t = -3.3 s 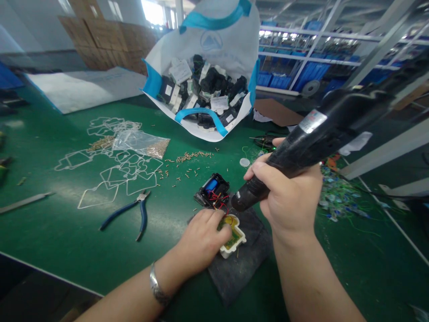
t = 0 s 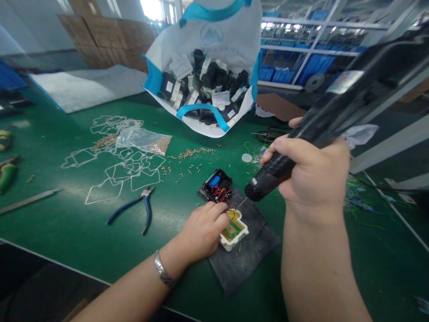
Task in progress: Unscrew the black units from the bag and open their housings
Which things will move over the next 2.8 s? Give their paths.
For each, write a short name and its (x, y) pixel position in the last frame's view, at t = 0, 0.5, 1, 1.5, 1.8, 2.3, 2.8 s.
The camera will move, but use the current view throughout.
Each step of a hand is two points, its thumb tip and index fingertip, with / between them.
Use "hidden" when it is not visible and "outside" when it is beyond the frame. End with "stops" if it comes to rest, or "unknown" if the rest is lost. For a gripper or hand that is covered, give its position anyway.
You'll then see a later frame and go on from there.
black electric screwdriver: (325, 121) (293, 128) (292, 125) (284, 129) (273, 133) (265, 138) (340, 125)
left hand: (219, 225)/(227, 222) (218, 224)/(226, 224) (219, 226)/(225, 224) (222, 223)/(221, 232) (225, 224)/(221, 233) (225, 226)/(224, 232) (223, 216)/(226, 219)
right hand: (282, 141)/(297, 129) (256, 147)/(269, 135) (253, 149)/(266, 133) (252, 148)/(264, 134) (248, 147)/(258, 137) (243, 149)/(253, 141) (298, 136)/(316, 125)

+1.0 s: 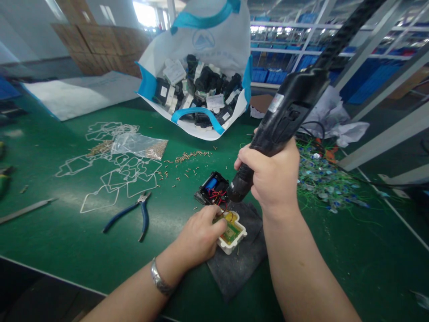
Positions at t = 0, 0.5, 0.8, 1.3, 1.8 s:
black electric screwdriver: (280, 127) (274, 131) (264, 135) (256, 140) (324, 126)
left hand: (216, 229)/(222, 227) (219, 226)/(219, 235) (222, 227)/(218, 236) (222, 229)/(221, 235) (219, 219)/(222, 222)
right hand: (244, 151)/(257, 135) (244, 150)/(255, 136) (240, 150)/(249, 139) (235, 152)/(246, 143) (286, 138)/(303, 126)

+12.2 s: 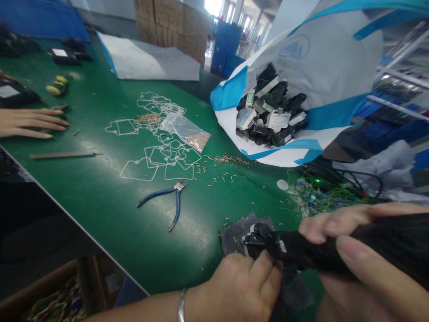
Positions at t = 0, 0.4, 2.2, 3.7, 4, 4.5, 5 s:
black unit housing: (258, 243) (280, 251) (277, 223) (274, 221) (257, 200) (258, 203) (252, 200)
white cover with circuit board: hidden hidden (283, 246) (282, 242) (272, 210) (275, 198) (267, 196)
left hand: (274, 292)/(282, 263) (279, 289)/(283, 270) (277, 238)/(267, 220) (274, 231)/(268, 220) (267, 205)/(257, 200) (267, 207)/(264, 200) (264, 206)/(257, 197)

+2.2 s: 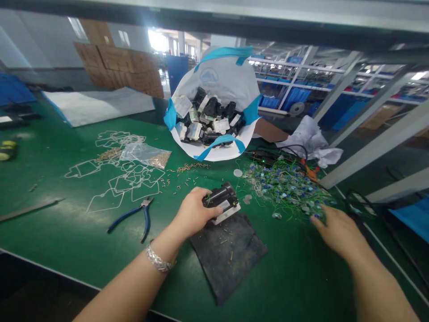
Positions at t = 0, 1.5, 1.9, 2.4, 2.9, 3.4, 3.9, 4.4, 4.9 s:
black unit housing: (220, 199) (222, 197) (205, 185) (204, 187) (200, 187) (216, 197) (210, 190) (215, 191) (221, 200)
white cover with circuit board: (227, 214) (230, 212) (216, 191) (216, 182) (211, 183) (230, 200) (242, 196) (228, 213) (230, 226)
thin white gasket: hidden hidden hidden hidden hidden hidden (226, 190) (223, 193) (230, 203)
left hand: (220, 209)/(215, 200) (222, 207)/(219, 201) (208, 188)/(207, 188) (210, 190)/(211, 187) (208, 190)/(206, 186) (226, 207)/(225, 194) (216, 196)/(217, 191) (218, 198)/(221, 188) (223, 206)/(228, 200)

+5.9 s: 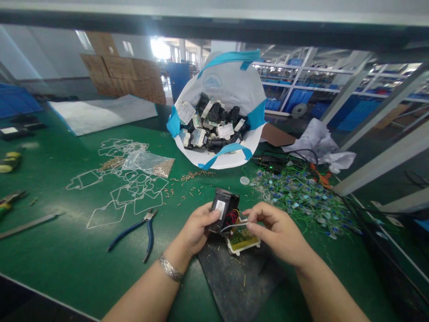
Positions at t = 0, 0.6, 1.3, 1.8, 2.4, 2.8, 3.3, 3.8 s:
black unit housing: (224, 211) (209, 198) (205, 195) (212, 210) (217, 222) stops
white cover with circuit board: (242, 240) (238, 223) (238, 205) (254, 207) (246, 212) (241, 221) (242, 220) (247, 218)
thin white gasket: (236, 226) (237, 225) (227, 212) hidden hidden hidden hidden (209, 307)
left hand: (223, 211)/(227, 206) (204, 199)/(209, 191) (199, 193)/(213, 189) (217, 203)/(216, 205) (244, 242)/(254, 246) (247, 227)/(249, 234) (219, 246)/(215, 254) (199, 286)/(193, 302)
right hand: (246, 222)/(249, 226) (247, 245)/(242, 204) (238, 223)/(242, 194) (259, 199)/(259, 201) (252, 202)/(248, 205) (244, 210)/(247, 215) (249, 206)/(244, 209) (252, 204)/(247, 209)

